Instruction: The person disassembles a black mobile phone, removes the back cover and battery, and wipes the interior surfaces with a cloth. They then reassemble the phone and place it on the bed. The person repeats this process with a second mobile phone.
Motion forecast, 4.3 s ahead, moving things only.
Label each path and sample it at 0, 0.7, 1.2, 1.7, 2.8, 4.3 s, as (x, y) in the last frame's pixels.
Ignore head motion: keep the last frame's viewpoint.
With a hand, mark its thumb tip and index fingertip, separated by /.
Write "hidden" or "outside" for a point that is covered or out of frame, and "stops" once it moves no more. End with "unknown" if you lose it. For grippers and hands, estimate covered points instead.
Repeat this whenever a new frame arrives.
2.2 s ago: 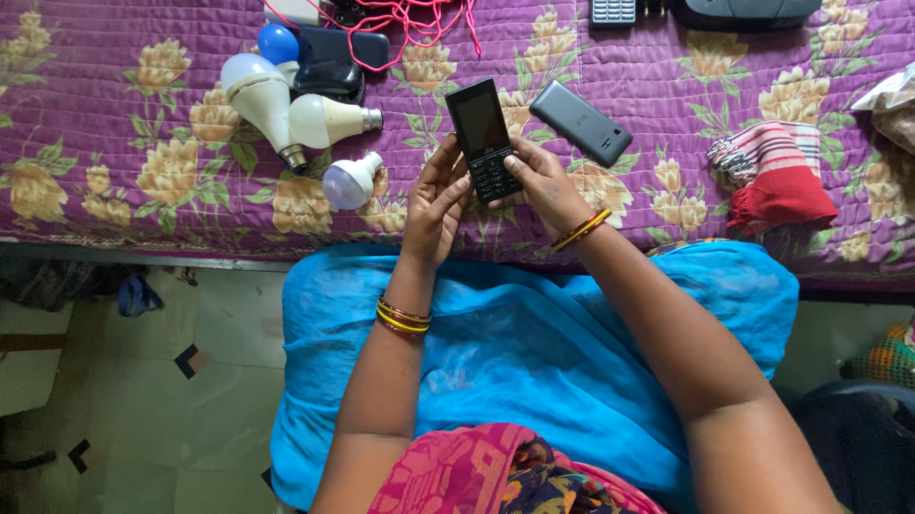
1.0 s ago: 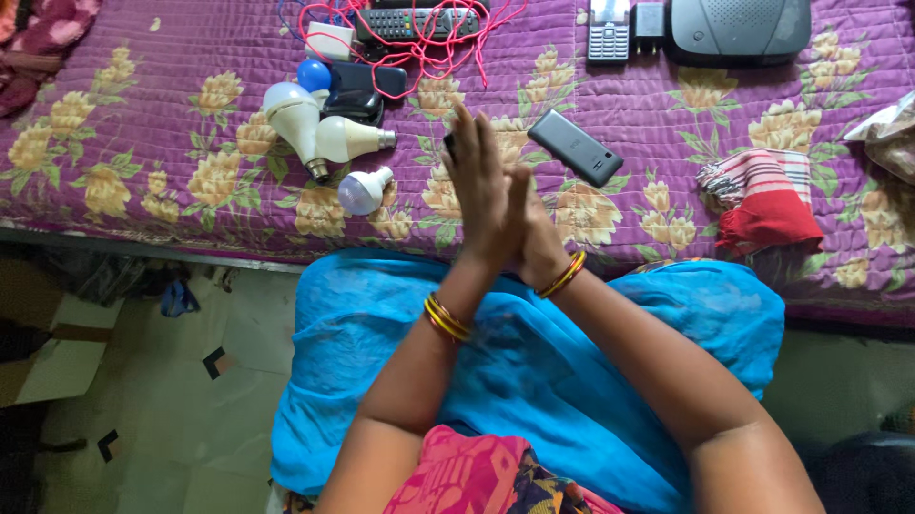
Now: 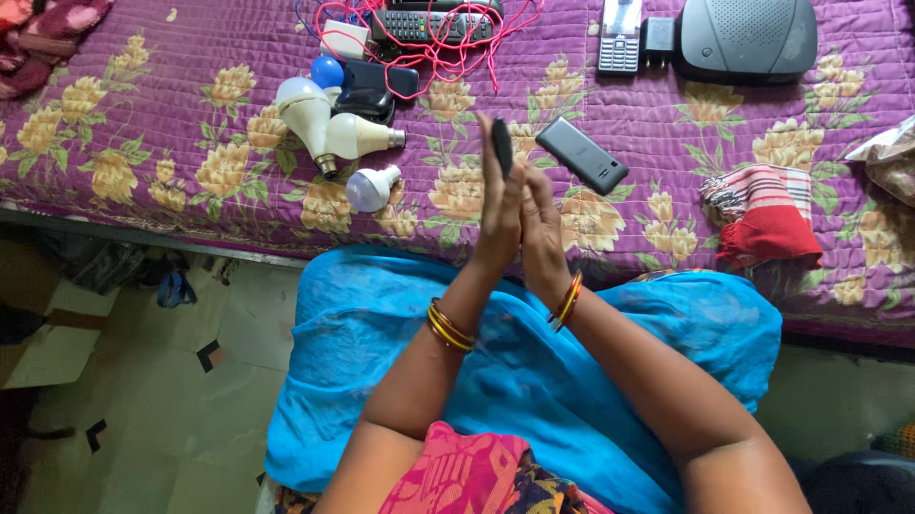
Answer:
black keypad phone: (502, 154) (446, 188) (475, 188) (483, 197) (464, 188) (465, 198)
dark grey phone back cover: (582, 154) (567, 149) (514, 157) (484, 187) (466, 182) (533, 182)
left hand: (509, 167)/(486, 122) (418, 170)/(444, 150) (443, 173)/(465, 153) (466, 185)/(463, 149) (440, 176)/(436, 144) (427, 167)/(448, 141)
right hand: (521, 191)/(509, 169) (555, 170)/(568, 143) (508, 180)/(521, 161) (477, 201)/(491, 175) (502, 193)/(486, 181) (567, 148)/(573, 125)

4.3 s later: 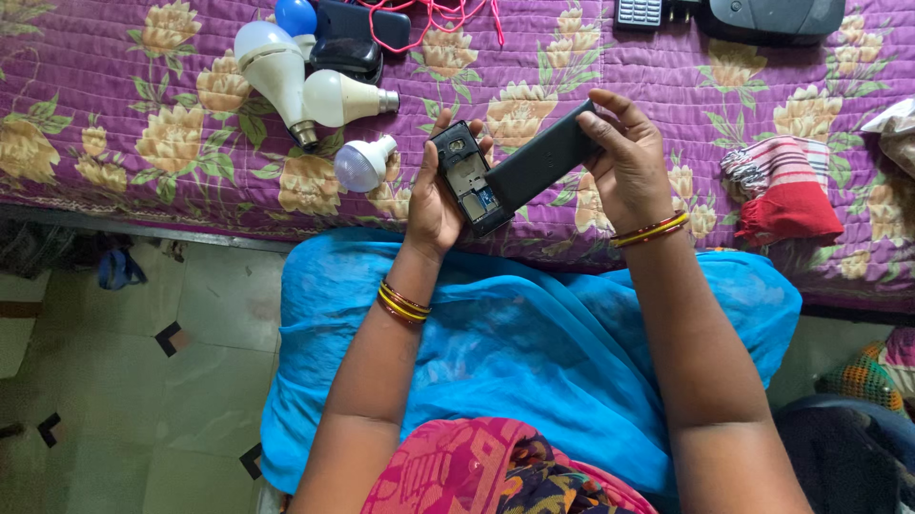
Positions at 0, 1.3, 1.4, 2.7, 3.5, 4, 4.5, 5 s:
black keypad phone: (469, 177) (464, 184) (463, 181) (468, 180) (481, 167) (484, 164) stops
dark grey phone back cover: (543, 157) (472, 168) (474, 166) (469, 174) (483, 163) (485, 160) stops
left hand: (426, 141)/(448, 108) (434, 156)/(444, 121) (421, 155)/(439, 122) (421, 155)/(433, 117) (440, 151)/(433, 120) (442, 152)/(437, 135) stops
right hand: (589, 121)/(595, 93) (476, 206)/(483, 156) (475, 202)/(484, 153) (471, 218)/(482, 181) (500, 195)/(497, 155) (505, 187)/(499, 153) (510, 182)/(508, 152) (513, 180)/(516, 154)

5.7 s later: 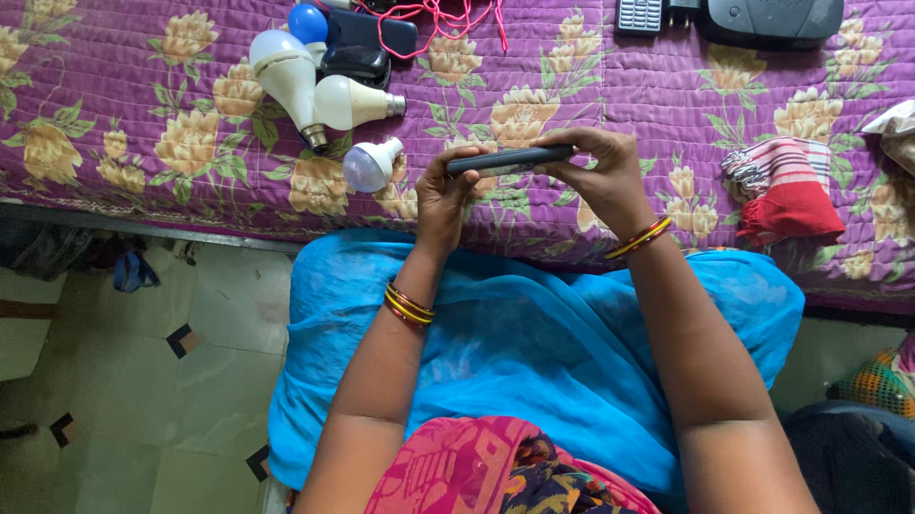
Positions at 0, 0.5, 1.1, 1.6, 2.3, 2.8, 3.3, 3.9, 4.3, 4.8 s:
black keypad phone: (509, 160) (509, 164) (513, 149) (517, 160) (519, 163) (559, 116) (543, 112) (565, 60) (569, 15) outside
left hand: (476, 175)/(473, 154) (473, 162)/(473, 148) (448, 151)/(471, 143) (485, 164)/(478, 142) (488, 164)/(480, 154) (459, 167)/(455, 147) (458, 171)/(458, 159) (460, 168)/(463, 155) (463, 165)/(466, 152) (469, 167)/(472, 155)
right hand: (539, 170)/(539, 145) (542, 162)/(544, 128) (556, 150)/(555, 132) (549, 157)/(547, 142) (545, 172)/(549, 149) (557, 152)/(570, 139) (557, 154)/(535, 147) (562, 123)/(550, 99) (559, 63)/(556, 42) (562, 43)/(558, 22)

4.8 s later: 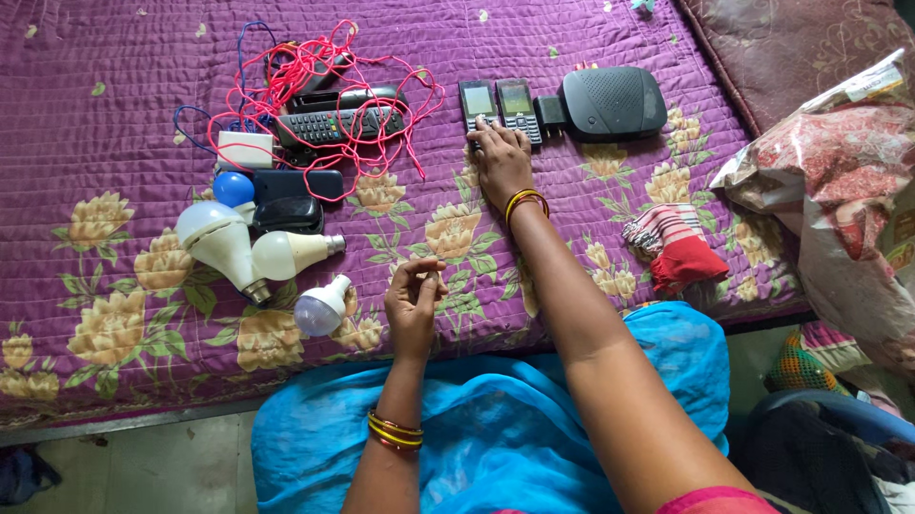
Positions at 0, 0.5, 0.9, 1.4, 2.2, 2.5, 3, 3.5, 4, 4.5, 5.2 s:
black keypad phone: (482, 116) (484, 117) (482, 119) (499, 124) stops
left hand: (433, 275)/(433, 264) (435, 275)/(435, 263) (430, 274)/(430, 264) (453, 365)/(435, 360) outside outside (669, 469)/(703, 487) (440, 320)/(434, 294) (439, 315)/(436, 306) (432, 294)/(413, 271) (439, 235)/(420, 205)
right hand: (479, 152)/(472, 137) (479, 157)/(472, 143) (480, 163)/(475, 137) (484, 191)/(482, 175) (534, 175)/(531, 154) (514, 177)/(511, 152) (497, 164)/(493, 150) (525, 153)/(529, 124) (523, 155)/(524, 132) (485, 232)/(480, 205) (477, 261)/(463, 229)

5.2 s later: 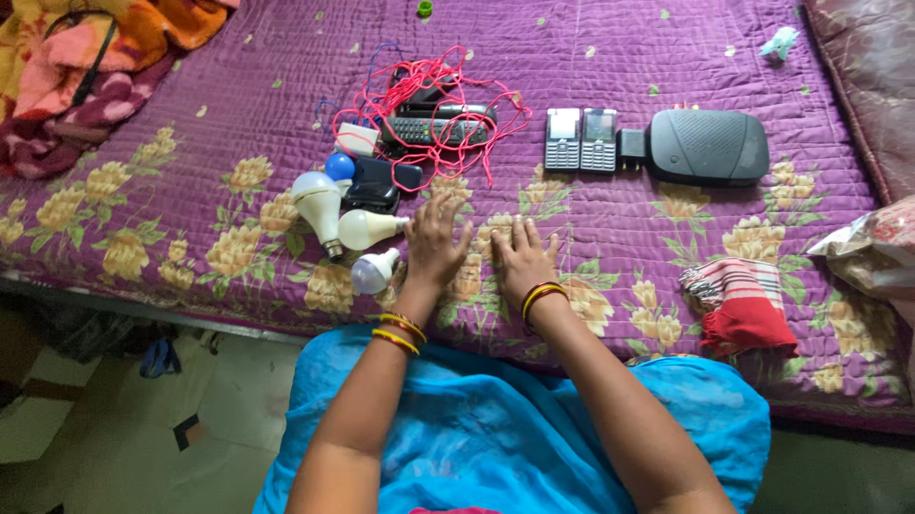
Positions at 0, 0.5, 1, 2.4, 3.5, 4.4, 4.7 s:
black mobile phone: hidden (442, 83) (436, 94) (430, 50) (514, 264) (498, 273) (497, 267)
blue-grey phone back cover: hidden hidden hidden hidden (500, 244) (483, 275) (486, 281)
tangled pink cord: (426, 109) (439, 105) (407, 94) (418, 114) (391, 101) stops
left hand: (469, 228)/(458, 199) (435, 112)/(438, 105) (438, 106)/(420, 94) (430, 23)/(420, 38) (496, 306)/(501, 268) (491, 279)/(477, 237) (502, 288)/(480, 238)
right hand: (503, 261)/(497, 230) (486, 251)/(488, 231) (481, 250)/(484, 230) (480, 259)/(481, 239) (530, 239)/(521, 215) (507, 288)/(494, 235) (505, 297)/(493, 232)

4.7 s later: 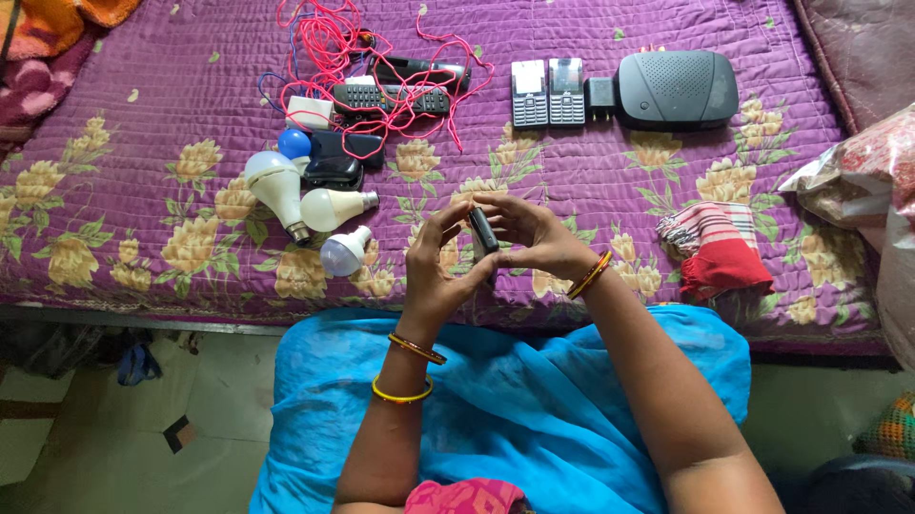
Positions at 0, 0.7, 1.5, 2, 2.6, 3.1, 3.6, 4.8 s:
black mobile phone: (485, 233) (482, 250) (515, 219) (502, 232) (496, 239) (481, 239) (473, 242) (471, 239)
blue-grey phone back cover: (480, 233) (474, 255) (445, 248) (419, 217) stops
left hand: (492, 254)/(464, 204) (503, 272)/(464, 226) (423, 227)/(415, 212) (476, 246)/(457, 208) (483, 258)/(465, 212) (472, 238)/(461, 205) (467, 234)/(460, 201) (464, 227)/(458, 200)
right hand: (495, 263)/(477, 198) (500, 278)/(470, 227) (526, 181)/(506, 161) (509, 208)/(499, 178) (496, 225)/(491, 178) (479, 232)/(475, 180) (473, 234)/(466, 183) (477, 237)/(464, 178)

